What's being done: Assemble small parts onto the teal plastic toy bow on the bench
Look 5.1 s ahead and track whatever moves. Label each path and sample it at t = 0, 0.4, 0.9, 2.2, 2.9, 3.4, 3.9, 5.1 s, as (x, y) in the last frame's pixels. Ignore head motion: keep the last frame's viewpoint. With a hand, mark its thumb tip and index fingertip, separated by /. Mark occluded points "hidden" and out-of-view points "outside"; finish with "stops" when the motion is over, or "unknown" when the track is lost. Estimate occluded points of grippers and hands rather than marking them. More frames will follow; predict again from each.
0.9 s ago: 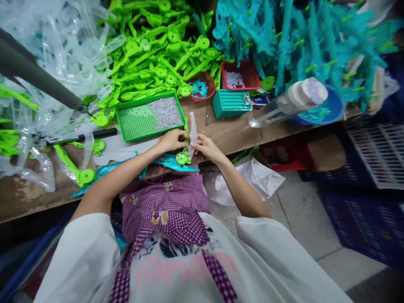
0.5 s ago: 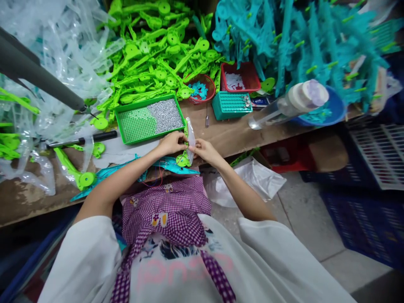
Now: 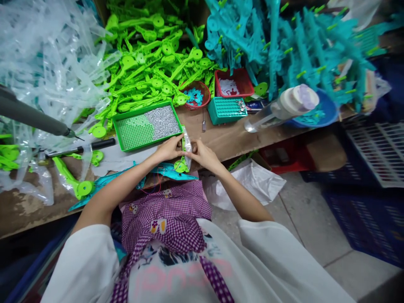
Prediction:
green plastic bow limb: (182, 158) (182, 159) (184, 161) (183, 159) (182, 159) (183, 159) (183, 159) (184, 149)
left hand: (187, 154)/(185, 134) (185, 154)/(184, 135) (185, 154)/(185, 135) (184, 154)/(185, 134) (182, 152)/(186, 134) (143, 193)/(147, 186) (133, 120)/(130, 107) (186, 162)/(188, 153)
right hand: (184, 153)/(189, 142) (187, 148)/(186, 138) (186, 147)/(191, 138) (188, 137)/(183, 127) (188, 135)/(182, 127) (187, 134)/(181, 128) (186, 134)/(179, 127) (189, 132)/(179, 126)

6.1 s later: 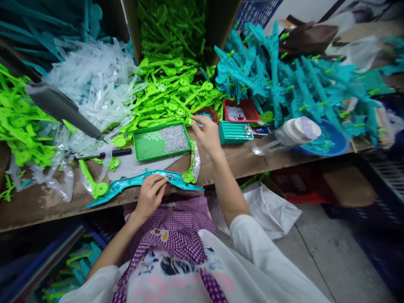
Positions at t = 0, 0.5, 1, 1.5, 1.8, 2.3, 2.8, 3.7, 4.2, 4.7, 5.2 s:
green plastic bow limb: (191, 169) (192, 167) (193, 171) (193, 171) (193, 170) (193, 170) (193, 170) (180, 172) stops
left hand: (164, 186)/(168, 180) (193, 173)/(191, 162) (195, 171)/(192, 162) (195, 171)/(192, 162) (195, 171)/(192, 161) (196, 170)/(194, 161) (193, 163)/(194, 158) (152, 192)/(153, 191) (149, 183)/(149, 183) (150, 164)/(152, 163) (141, 179)/(139, 180)
right hand: (193, 123)/(189, 119) (197, 145)/(193, 140) (193, 145)/(190, 144) (198, 149)/(194, 144) (197, 149)/(193, 144) (196, 149)/(194, 145) (202, 157)/(199, 152) (178, 143)/(170, 139) (157, 205)/(153, 199) (153, 198)/(150, 192) (157, 199)/(153, 194)

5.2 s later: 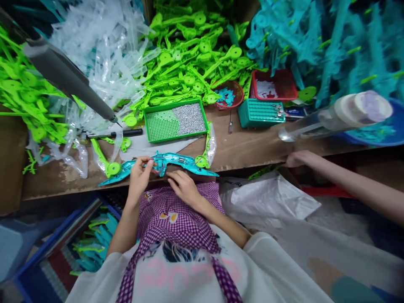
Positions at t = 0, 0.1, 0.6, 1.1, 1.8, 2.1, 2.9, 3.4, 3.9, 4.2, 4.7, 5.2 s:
left hand: (154, 160)/(151, 161) (154, 165)/(151, 166) (153, 170)/(151, 165) (159, 169)/(163, 167) (163, 173)/(165, 171) (166, 170)/(168, 170) (159, 159)/(157, 160) (163, 162)/(161, 164) (162, 160)/(159, 163) (162, 161)/(159, 164) (163, 164)/(163, 165) (163, 164)/(164, 164)
right hand: (169, 181)/(165, 176) (163, 185)/(164, 176) (162, 181)/(160, 177) (167, 177)/(163, 172) (155, 154)/(149, 160) (153, 159)/(148, 163) (156, 174)/(156, 169) (168, 154)/(167, 157) (169, 155)/(166, 153) (165, 156)/(162, 154) (167, 156)/(164, 157) (167, 155)/(167, 158)

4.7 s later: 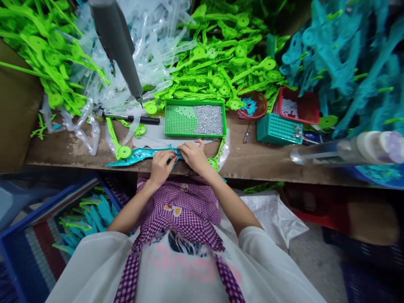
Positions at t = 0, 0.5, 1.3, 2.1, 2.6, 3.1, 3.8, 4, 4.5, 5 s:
left hand: (176, 157)/(175, 158) (175, 157)/(176, 157) (176, 160)/(179, 156) (177, 154)/(183, 144) (179, 152)/(187, 155) (175, 153)/(186, 159) stops
right hand: (181, 150)/(177, 151) (180, 149)/(179, 152) (178, 153)/(178, 152) (192, 148)/(188, 143) (199, 165)/(195, 159) (201, 167)/(193, 160) (256, 123)/(243, 114) (240, 155)/(233, 151) (231, 157)/(228, 148) (245, 103)/(250, 96)

